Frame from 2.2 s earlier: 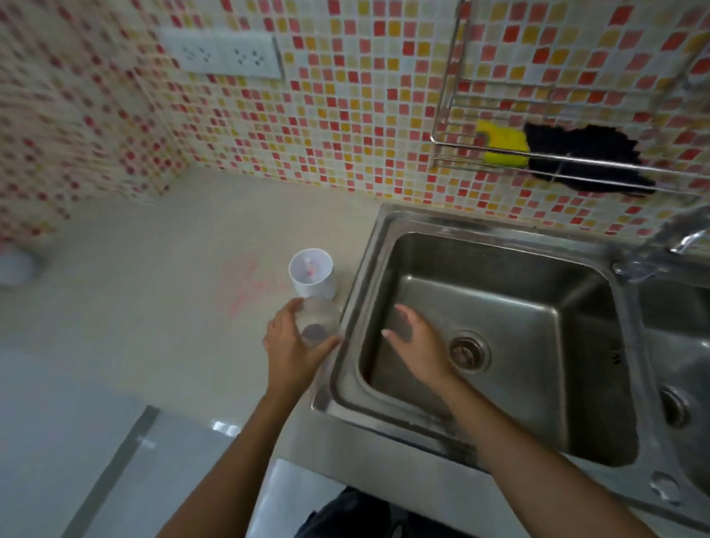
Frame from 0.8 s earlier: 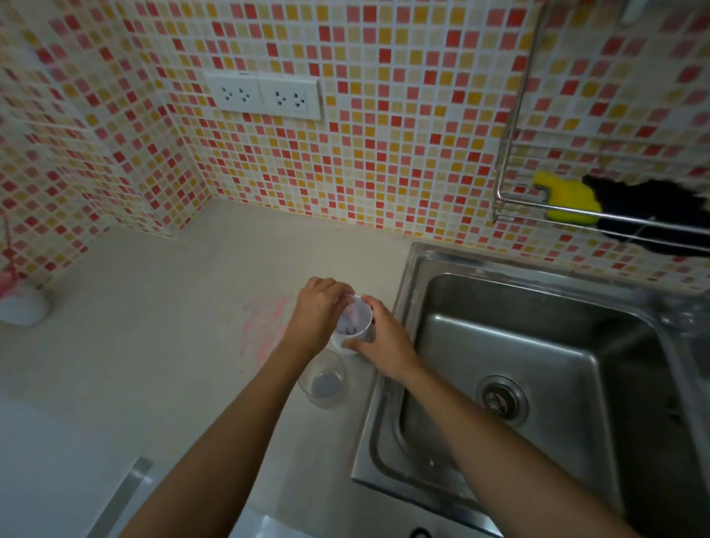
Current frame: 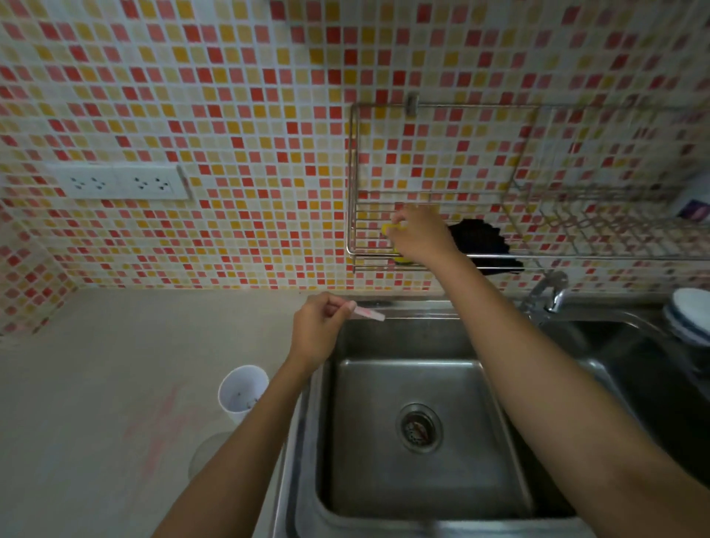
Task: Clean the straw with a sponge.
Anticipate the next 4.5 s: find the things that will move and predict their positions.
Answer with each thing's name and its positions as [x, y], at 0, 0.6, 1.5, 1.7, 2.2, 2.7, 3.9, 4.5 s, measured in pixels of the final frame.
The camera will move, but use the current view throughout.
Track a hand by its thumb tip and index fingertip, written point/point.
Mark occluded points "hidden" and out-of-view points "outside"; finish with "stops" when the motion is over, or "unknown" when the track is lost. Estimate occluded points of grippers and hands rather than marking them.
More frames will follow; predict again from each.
short white straw: [367, 313] [384, 307] [380, 330] [382, 333] [405, 339] [407, 320] [409, 316] [412, 323]
yellow and green sponge: [397, 241] [403, 208] [394, 340] [392, 346] [423, 338] [430, 312] [433, 309] [432, 322]
left hand: [351, 304]/[348, 306] [366, 310]/[365, 312] [380, 330]/[381, 329] [384, 335]/[385, 334] [397, 338]/[398, 340] [401, 327]/[400, 320] [397, 322]/[396, 313] [402, 324]/[401, 321]
right hand: [391, 230]/[393, 229] [404, 196]/[399, 185] [401, 347]/[395, 318] [398, 355]/[391, 327] [415, 348]/[412, 323] [424, 319]/[419, 296] [426, 315]/[422, 294] [430, 334]/[426, 307]

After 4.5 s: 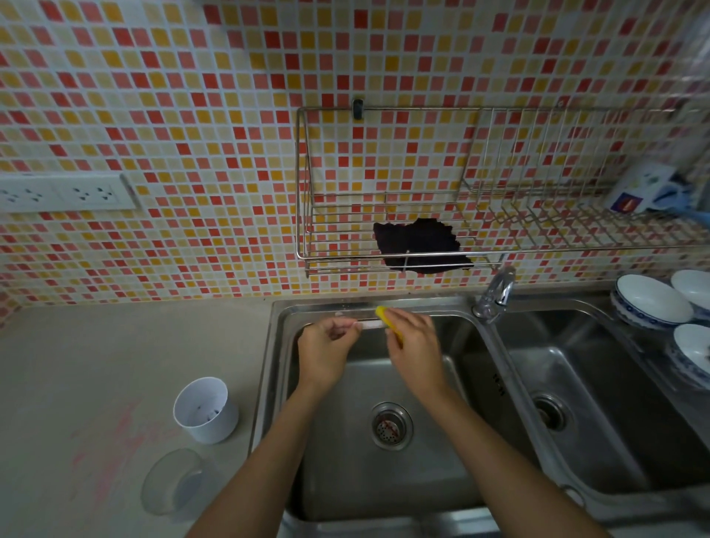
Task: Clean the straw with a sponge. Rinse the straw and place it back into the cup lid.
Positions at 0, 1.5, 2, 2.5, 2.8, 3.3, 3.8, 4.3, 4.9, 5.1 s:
short white straw: [368, 324] [392, 351] [488, 337] [493, 330] [496, 337] [457, 344] [425, 373] [425, 364] [391, 387] [385, 389]
yellow and green sponge: [388, 322] [414, 365] [501, 334] [496, 332] [509, 353] [487, 365] [492, 362] [491, 340] [490, 381] [475, 404]
left hand: [359, 326]/[358, 322] [382, 343]/[384, 347] [481, 330]/[479, 320] [492, 326]/[490, 319] [496, 326]/[495, 318] [452, 333]/[451, 325] [419, 361]/[416, 353] [428, 358]/[419, 355] [389, 386]/[386, 384] [375, 385]/[372, 382]
right hand: [387, 334]/[382, 307] [421, 376]/[407, 352] [500, 327]/[501, 312] [501, 329]/[505, 303] [515, 343]/[515, 327] [477, 345]/[476, 342] [484, 323]/[483, 340] [489, 312]/[485, 304] [485, 349]/[478, 363] [467, 363]/[463, 378]

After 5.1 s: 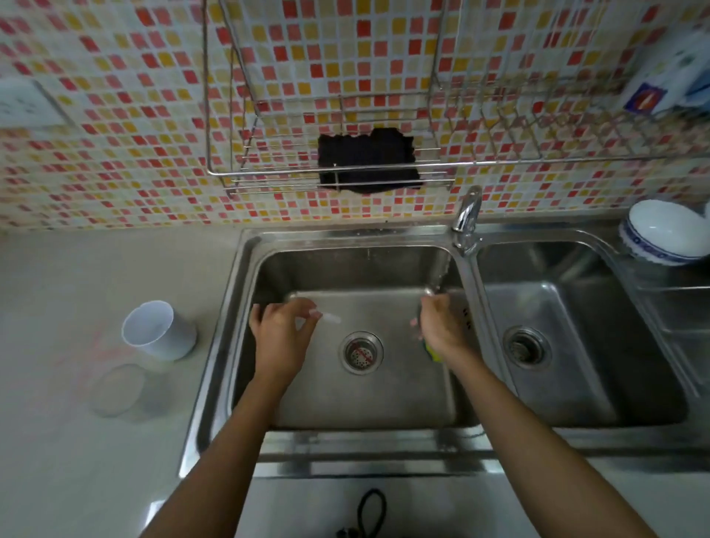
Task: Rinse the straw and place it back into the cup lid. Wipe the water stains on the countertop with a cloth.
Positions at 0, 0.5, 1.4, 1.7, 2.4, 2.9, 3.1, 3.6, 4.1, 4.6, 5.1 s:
clear plastic cup: [125, 392] [125, 392] [125, 392] [125, 392] [125, 392] [126, 390] [142, 370] [129, 377] [150, 377] [162, 373] [162, 373]
white cup lid: [159, 331] [159, 331] [159, 331] [159, 331] [160, 324] [163, 351] [151, 346] [127, 349] [131, 356] [141, 349] [141, 349]
short white straw: [327, 317] [195, 263] [138, 329] [137, 332] [145, 326] [135, 361] hidden hidden hidden hidden hidden
yellow and green sponge: [429, 336] [287, 125] [302, 160] stops
left hand: [316, 313]/[314, 310] [175, 253]/[173, 251] [126, 316]/[135, 312] [125, 319]/[136, 318] [131, 324]/[144, 315] [140, 416]/[124, 374] [167, 387]/[146, 348] [166, 371]/[131, 336] [177, 373]/[149, 345] [177, 408]/[163, 397] [261, 273]/[238, 230]
right hand: [424, 295]/[420, 310] [255, 70]/[274, 81] [190, 319]/[186, 280] [162, 349]/[180, 305] [129, 359]/[153, 309] [167, 378]/[145, 327] [158, 367]/[129, 319] [119, 323]/[115, 312] [125, 332]/[134, 329] [163, 329]/[194, 286] [287, 269]/[313, 219]

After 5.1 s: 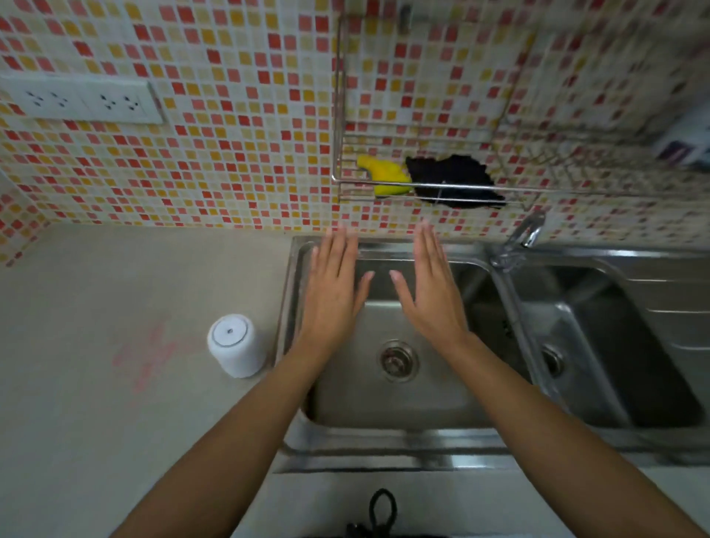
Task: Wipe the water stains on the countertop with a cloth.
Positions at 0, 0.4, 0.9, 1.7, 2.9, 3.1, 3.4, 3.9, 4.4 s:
clear plastic cup: [243, 364] [243, 364] [243, 364] [243, 364] [38, 333] [42, 318] [45, 304] [71, 287] [113, 281]
white cup lid: [235, 341] [235, 341] [235, 341] [235, 341] outside outside outside [30, 271] [81, 263]
black cloth: [454, 181] [441, 188] [430, 176] [315, 319] [215, 340] [152, 420] [206, 272] [197, 296] [203, 380]
left hand: [369, 272]/[350, 232] [425, 184]/[389, 138] [425, 190]/[392, 139] [259, 332]/[217, 285] [35, 338]/outside [39, 323]/outside [44, 304]/outside [67, 290]/[21, 258] [110, 285]/[71, 254]
right hand: [394, 269]/[422, 226] [413, 172]/[434, 134] [443, 162]/[435, 158] [312, 329]/[308, 310] [177, 340]/[192, 315] [77, 445]/[103, 395] [160, 275]/[178, 257] [153, 297]/[165, 276] [153, 386]/[165, 350]

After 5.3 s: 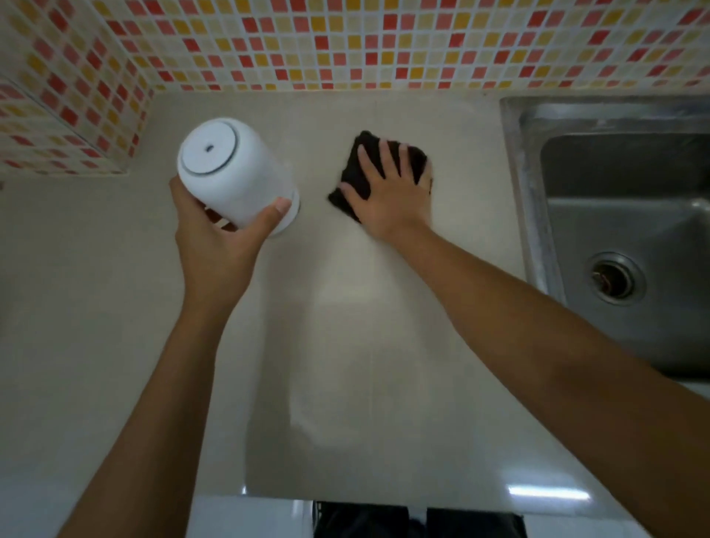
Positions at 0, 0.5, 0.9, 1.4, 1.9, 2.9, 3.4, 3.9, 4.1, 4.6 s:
clear plastic cup: [275, 203] [294, 194] [287, 181] [296, 164] [314, 147] [368, 220] [379, 252] stops
white cup lid: [225, 165] [253, 148] [242, 143] [257, 122] [277, 103] [354, 182] [380, 220] stops
black cloth: [379, 177] [362, 360] [453, 281] [430, 158] [345, 194] [463, 165] [479, 337] [482, 347] [483, 349] [610, 284]
left hand: [281, 201]/[202, 152] [304, 193]/[227, 137] [297, 181]/[218, 131] [308, 158]/[235, 109] [321, 139]/[258, 89] [392, 221]/[331, 168] [413, 256]/[359, 201] [443, 313]/[427, 308] [467, 311]/[435, 307] [590, 254]/[576, 253]
right hand: [347, 190]/[366, 156] [338, 384]/[339, 330] [416, 292]/[439, 254] [411, 160]/[420, 136] [318, 208]/[322, 172] [436, 171]/[452, 141] [448, 357]/[458, 304] [498, 331]/[489, 294] [499, 327]/[510, 294] [642, 273]/[636, 260]

